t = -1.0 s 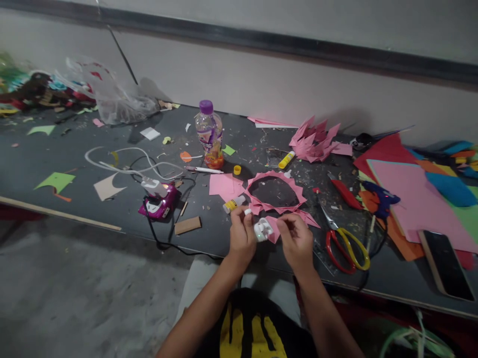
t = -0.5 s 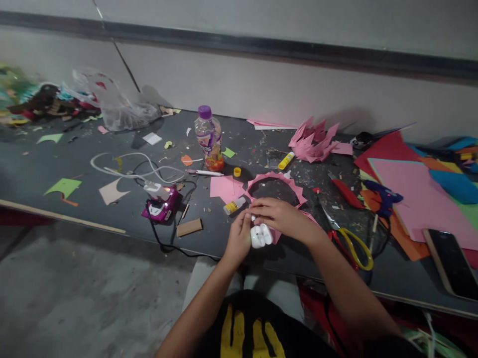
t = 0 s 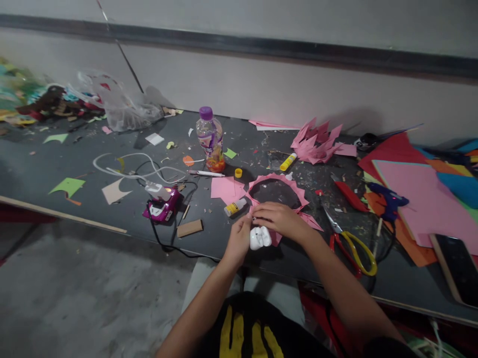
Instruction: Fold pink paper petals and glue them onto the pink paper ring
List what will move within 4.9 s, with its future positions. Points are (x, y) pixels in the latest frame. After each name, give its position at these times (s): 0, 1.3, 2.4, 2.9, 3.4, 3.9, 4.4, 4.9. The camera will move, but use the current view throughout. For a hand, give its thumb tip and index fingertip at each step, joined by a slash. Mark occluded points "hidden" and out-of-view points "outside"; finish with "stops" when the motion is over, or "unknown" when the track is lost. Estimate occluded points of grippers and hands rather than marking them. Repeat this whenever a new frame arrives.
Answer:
white earbud charging case: (259, 238) (256, 236) (258, 240) (243, 252) (253, 217) (221, 190) (210, 190) (208, 189)
white charging cable: (137, 167) (137, 167) (137, 167) (136, 169) (80, 134) (142, 136) (153, 171) (152, 171)
left hand: (254, 212)/(259, 218) (252, 211)/(252, 211) (82, 173)/(97, 171) (138, 164)/(133, 167) (38, 82)/(71, 92) (196, 195)/(210, 158) (195, 210)/(208, 169) (198, 184)/(205, 169)
right hand: (254, 220)/(250, 221) (266, 242)/(254, 243) (257, 242)/(254, 234) (240, 248)/(238, 243) (251, 217)/(255, 208) (224, 187)/(227, 182) (201, 192)/(204, 185) (198, 194)/(196, 184)

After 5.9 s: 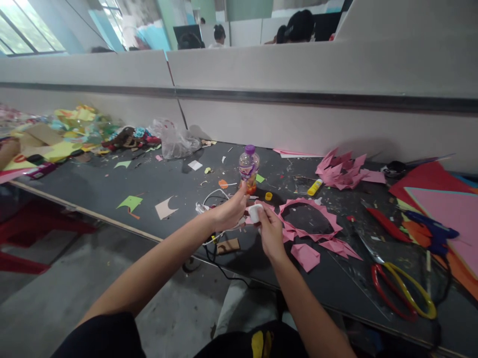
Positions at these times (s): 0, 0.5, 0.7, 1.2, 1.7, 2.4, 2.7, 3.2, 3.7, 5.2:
white earbud charging case: (254, 214) (249, 212) (251, 211) (249, 215) (249, 217) (246, 221) (244, 221) (251, 212) (236, 207) (243, 205)
white charging cable: (214, 196) (213, 198) (212, 198) (212, 200) (213, 200) (213, 200) (214, 199) (215, 198) (201, 210) (203, 215)
uncapped glue stick with yellow label: (267, 229) (267, 229) (267, 229) (267, 229) (267, 229) (267, 229) (267, 229) (267, 229) (267, 229) (284, 237)
left hand: (248, 181)/(264, 196) (239, 180)/(260, 205) (240, 182)/(261, 206) (237, 186)/(258, 209) (239, 190)/(254, 213) (240, 192)/(257, 216) (243, 189)/(258, 213) (242, 218)/(237, 228) (228, 209)/(225, 215) (284, 241)/(284, 231)
right hand: (256, 210)/(252, 203) (249, 211)/(248, 201) (252, 209)/(250, 200) (249, 212)/(245, 202) (247, 216)/(242, 205) (245, 222)/(237, 213) (243, 224)/(236, 214) (251, 210)/(248, 204) (320, 214)/(312, 211) (349, 262)/(339, 258)

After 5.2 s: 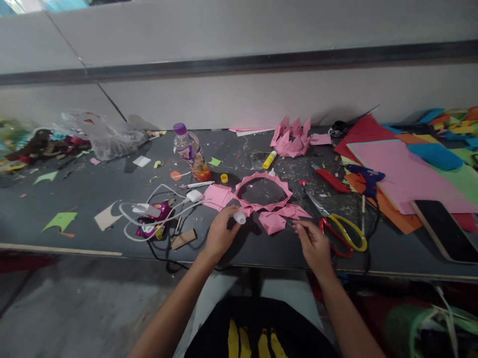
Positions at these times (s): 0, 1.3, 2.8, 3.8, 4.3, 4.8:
uncapped glue stick with yellow label: (239, 217) (214, 178) (219, 176) stops
partly folded pink paper piece: (272, 223) (270, 223) (263, 227) stops
left hand: (240, 221)/(239, 212) (219, 186)/(208, 173) (255, 235)/(260, 233) (260, 251)/(265, 243) stops
right hand: (297, 226)/(292, 223) (277, 230)/(273, 226) (272, 240)/(266, 242) (272, 233)/(271, 237) stops

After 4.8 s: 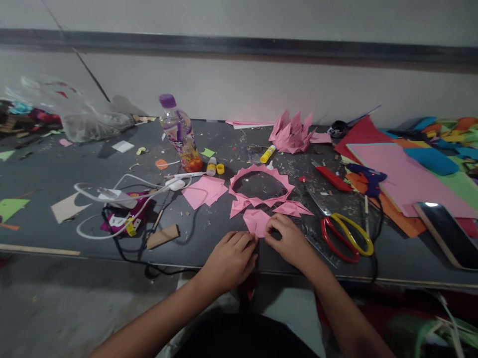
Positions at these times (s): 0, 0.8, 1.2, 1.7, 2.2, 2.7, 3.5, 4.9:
left hand: (255, 254)/(259, 244) (257, 263)/(257, 245) (245, 229)/(256, 225) (247, 235)/(250, 236) (250, 236)/(251, 237) (248, 230)/(250, 235) (248, 230)/(250, 233) (243, 252)/(255, 235)
right hand: (268, 233)/(269, 237) (273, 235)/(269, 232) (267, 230)/(262, 233) (261, 225)/(257, 224) (265, 239)/(256, 234) (266, 244)/(256, 237) (267, 243)/(257, 232) (268, 241)/(258, 233)

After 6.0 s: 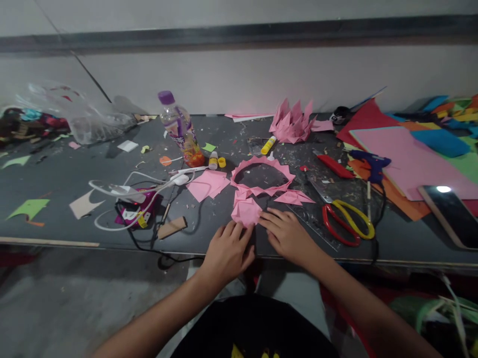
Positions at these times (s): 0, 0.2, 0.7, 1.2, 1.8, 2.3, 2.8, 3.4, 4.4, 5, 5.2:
partly folded pink paper piece: (248, 213) (247, 214) (248, 211) (246, 211) (249, 218) (249, 227) stops
left hand: (250, 246)/(253, 225) (249, 250)/(249, 229) (265, 257)/(253, 226) (262, 256)/(247, 225) (235, 220)/(236, 220) (234, 220)/(241, 216) (237, 223)/(239, 224) (233, 232)/(241, 230) (237, 233)/(243, 232) (235, 219)/(243, 223) (238, 219)/(241, 221)
right hand: (270, 231)/(256, 222) (269, 230)/(255, 223) (269, 230)/(254, 222) (269, 230)/(254, 223) (267, 233)/(257, 230) (254, 212)/(252, 211) (252, 219)/(249, 221) (247, 219)/(241, 217) (253, 218)/(247, 215) (251, 216)/(249, 219) (254, 217)/(251, 221)

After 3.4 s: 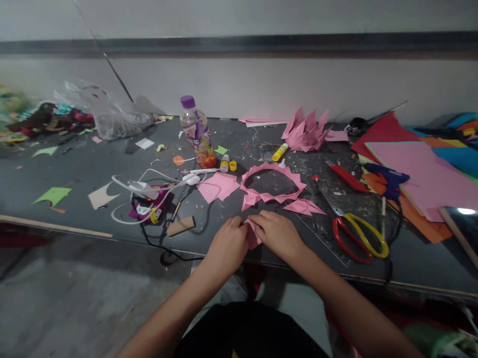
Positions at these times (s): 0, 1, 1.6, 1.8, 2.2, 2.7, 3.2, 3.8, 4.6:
partly folded pink paper piece: (252, 234) (254, 235) (253, 232) (253, 233) (252, 234) (252, 234) (256, 233) (257, 235) (265, 238)
left hand: (240, 236)/(248, 235) (244, 237)/(250, 236) (243, 223)/(250, 227) (246, 223)/(248, 226) (245, 226)/(249, 221) (246, 227)/(249, 221) (248, 226)/(249, 221) (251, 227)/(254, 223) (265, 228)/(264, 228)
right hand: (255, 224)/(249, 221) (260, 224)/(254, 220) (259, 221)/(256, 224) (261, 223)/(259, 227) (260, 229)/(259, 232) (262, 230)/(261, 235) (266, 225)/(268, 237) (264, 224)/(262, 227) (278, 235)/(272, 234)

